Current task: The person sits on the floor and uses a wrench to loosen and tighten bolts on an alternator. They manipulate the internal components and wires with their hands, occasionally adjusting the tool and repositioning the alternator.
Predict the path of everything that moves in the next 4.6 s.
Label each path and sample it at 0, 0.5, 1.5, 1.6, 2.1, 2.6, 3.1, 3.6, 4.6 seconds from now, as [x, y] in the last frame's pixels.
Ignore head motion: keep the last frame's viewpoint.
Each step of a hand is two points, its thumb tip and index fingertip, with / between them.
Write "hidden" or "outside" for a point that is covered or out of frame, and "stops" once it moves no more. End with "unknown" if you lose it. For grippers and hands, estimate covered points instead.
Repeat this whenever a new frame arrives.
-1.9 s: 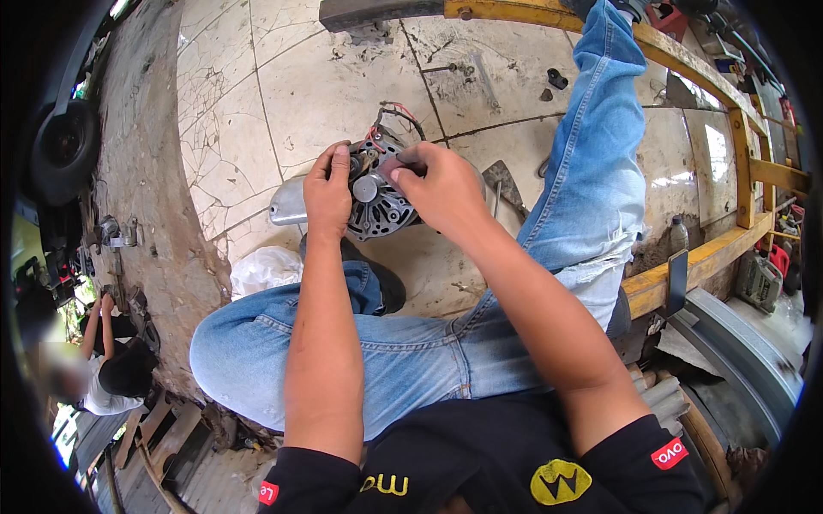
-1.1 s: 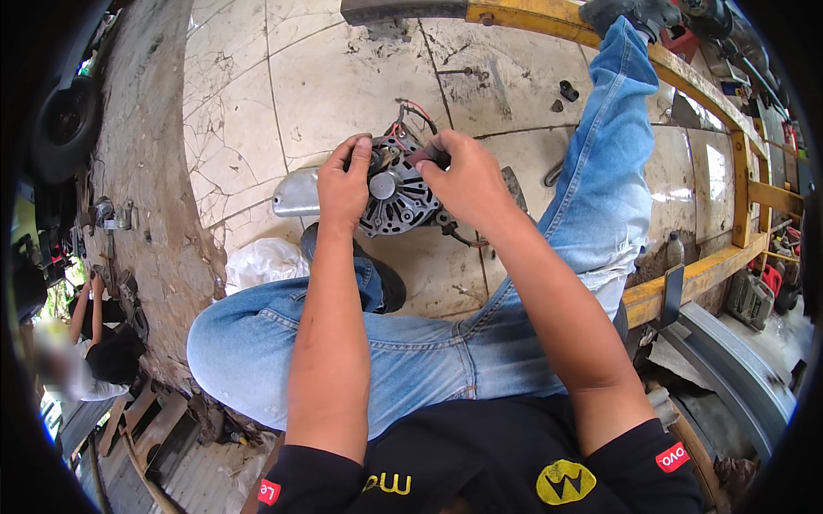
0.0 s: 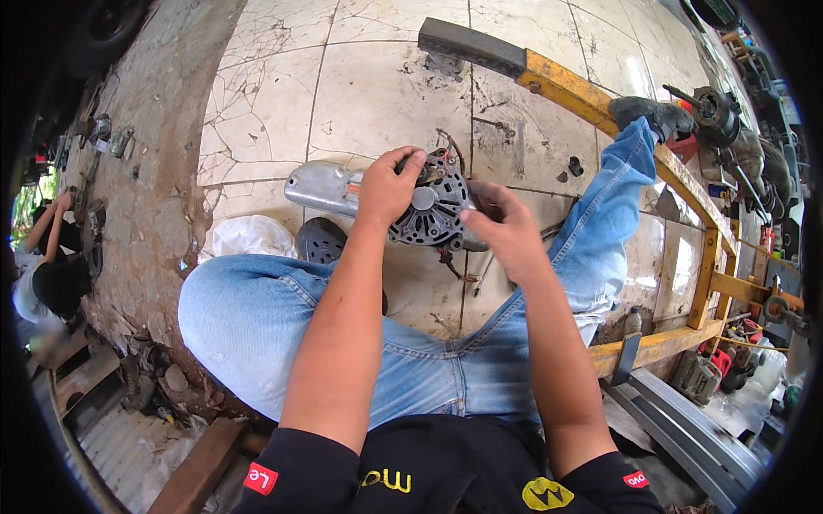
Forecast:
folded reddish sandpaper: [481, 198] [447, 202] [446, 188] [446, 188] [449, 192] [447, 197] [444, 190] stops
right hand: [466, 207]/[468, 186] [445, 212]/[441, 191] [452, 218]/[445, 193] [448, 218]/[441, 193] [451, 215]/[449, 194] [452, 223]/[437, 194] [451, 225]/[433, 190] [449, 233]/[433, 194] [450, 225]/[429, 188]

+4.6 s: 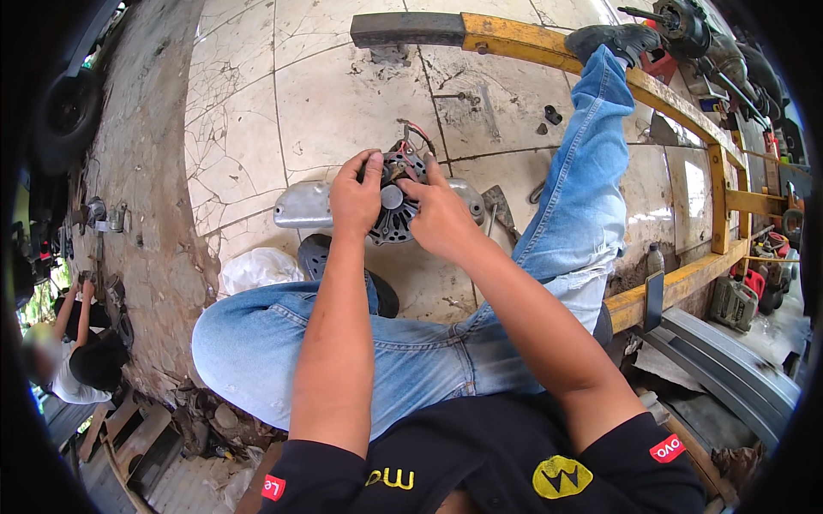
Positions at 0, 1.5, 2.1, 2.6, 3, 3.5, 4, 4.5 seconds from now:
folded reddish sandpaper: [413, 175] [421, 182] [428, 186] [423, 182] [449, 170] [456, 173] [404, 207] [410, 205]
left hand: [379, 155]/[374, 155] [384, 160]/[381, 161] [384, 154]/[380, 155] [384, 155]/[380, 156] [380, 155]/[377, 157] [361, 156]/[364, 158] [363, 156]/[366, 158] [374, 155]/[373, 156]
right hand: [430, 212]/[400, 181] [436, 221]/[405, 190] [435, 224]/[408, 188] [433, 223]/[406, 188] [448, 206]/[434, 166] [452, 183]/[450, 174] [401, 217]/[397, 188] [400, 215]/[398, 183]

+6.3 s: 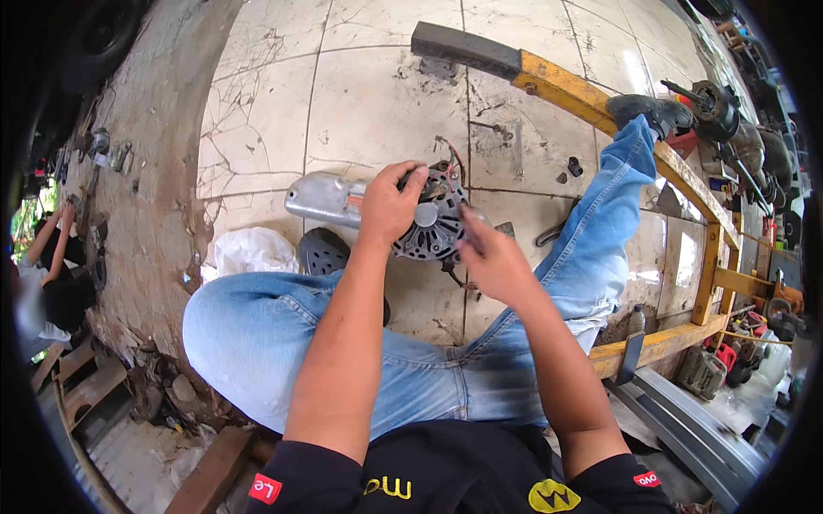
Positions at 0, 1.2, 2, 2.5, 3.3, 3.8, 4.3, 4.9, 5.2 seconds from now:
silver alternator with wires: [427, 215] [431, 212] [430, 213] [419, 212] [419, 212] [421, 217] [425, 216] [424, 205] [415, 198]
folded reddish sandpaper: [471, 234] [453, 219] [505, 200] [506, 188] [519, 180] [463, 222] [444, 213] [497, 206] [489, 199]
left hand: [425, 170]/[418, 168] [429, 164]/[421, 160] [428, 166]/[421, 164] [415, 160]/[414, 164] [421, 166]/[418, 169] [428, 168]/[427, 173] [427, 162]/[428, 167] [415, 162]/[401, 152] [397, 156]/[392, 157]
right hand: [463, 241]/[463, 207] [443, 225]/[441, 202] [499, 207]/[492, 203] [508, 198]/[499, 191] [528, 192]/[516, 186] [471, 230]/[463, 213] [441, 218]/[435, 210] [486, 216]/[482, 208] [483, 211]/[473, 204]

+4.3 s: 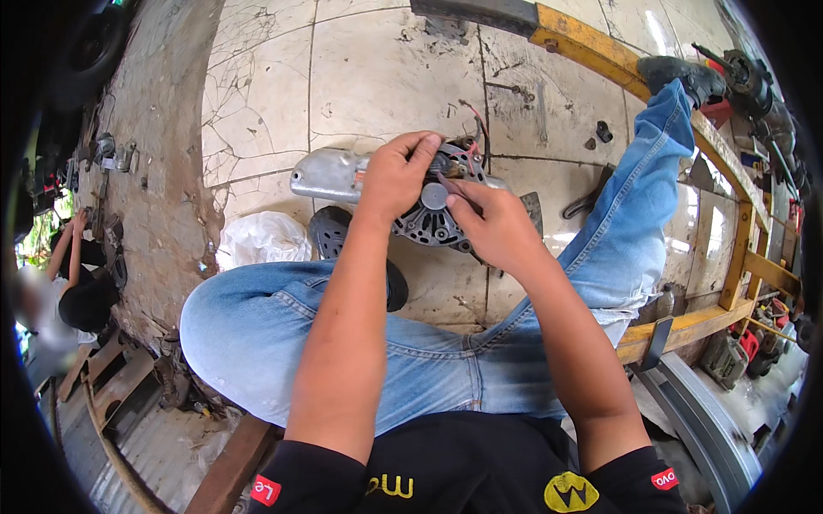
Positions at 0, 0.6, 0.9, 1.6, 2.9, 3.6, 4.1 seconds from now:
silver alternator with wires: [438, 197] [437, 183] [428, 176] [425, 179] [429, 182] [433, 185] [439, 186]
folded reddish sandpaper: [458, 194] [517, 186] [506, 176] [426, 175] [516, 179] stops
slim metal chisel: [517, 246] [517, 246] [517, 246] [517, 246] [517, 246] [570, 168] [503, 172]
left hand: [437, 137]/[439, 141] [423, 137]/[410, 126] [404, 131]/[399, 131] [397, 141]/[382, 135] [403, 135]/[390, 135] [417, 139]/[408, 134] [423, 141]/[412, 136]
right hand: [454, 200]/[449, 190] [505, 198]/[501, 187] [502, 192]/[491, 183] [428, 184]/[427, 169] [519, 247]/[522, 253] [560, 164]/[561, 178] [481, 167]/[476, 167]

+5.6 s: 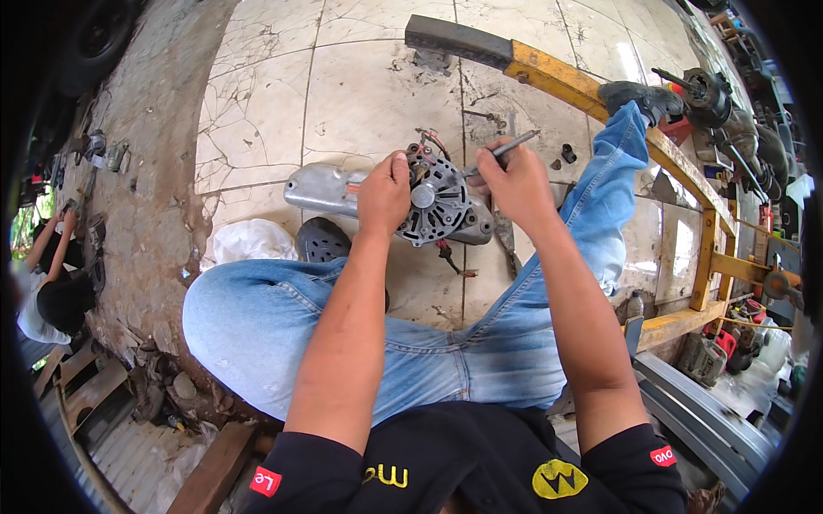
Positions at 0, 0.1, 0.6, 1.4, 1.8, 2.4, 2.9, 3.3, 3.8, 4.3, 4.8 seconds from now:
slim metal chisel: [499, 152] [491, 153] [489, 156] [482, 148] [508, 143] [495, 242] [485, 257] stops
wide-blade putty scraper: [507, 239] [507, 239] [507, 239] [507, 239] [507, 239] [507, 239] [513, 246] [517, 237] [515, 171] [490, 199] [487, 200]
left hand: [402, 154]/[406, 157] [403, 154]/[408, 158] [404, 155]/[408, 158] [404, 155]/[408, 161] [409, 154]/[409, 154] [434, 167]/[419, 161] [441, 167]/[428, 158] [437, 166]/[420, 158] [428, 155]/[415, 141] stops
right hand: [476, 153]/[476, 161] [469, 156]/[469, 164] [465, 163]/[471, 167] [463, 163]/[471, 164] [488, 144]/[492, 151] [492, 235]/[490, 239] [511, 245]/[514, 247] [517, 241]/[520, 237] [490, 182]/[493, 167] [469, 202]/[467, 188] [465, 201]/[460, 190]

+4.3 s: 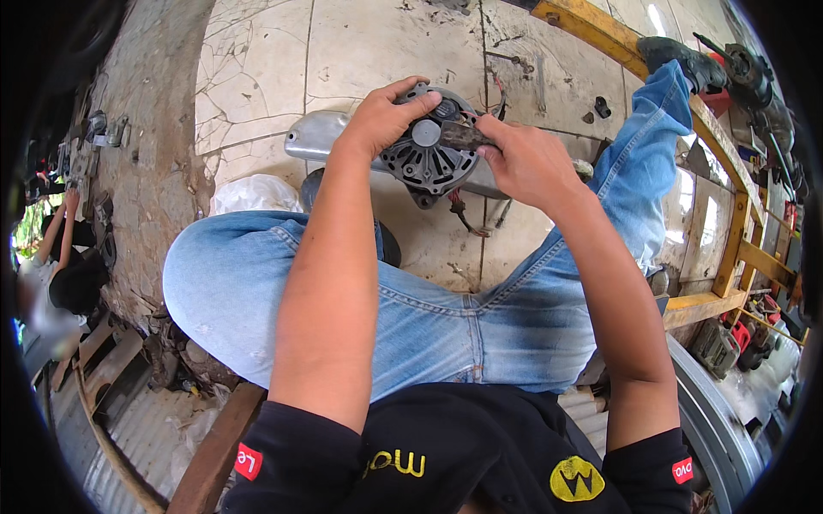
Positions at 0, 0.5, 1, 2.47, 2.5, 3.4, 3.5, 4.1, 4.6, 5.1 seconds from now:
wide-blade putty scraper: [511, 148] [505, 148] [508, 145] [500, 117] [500, 118] [504, 117] [503, 118] [506, 100] stops
right hand: [486, 151]/[484, 135] [481, 150]/[476, 136] [484, 152]/[475, 139] [481, 137]/[456, 136] [481, 138]/[457, 137] [483, 142]/[459, 134] [483, 141]/[459, 133] [475, 134]/[458, 134] stops

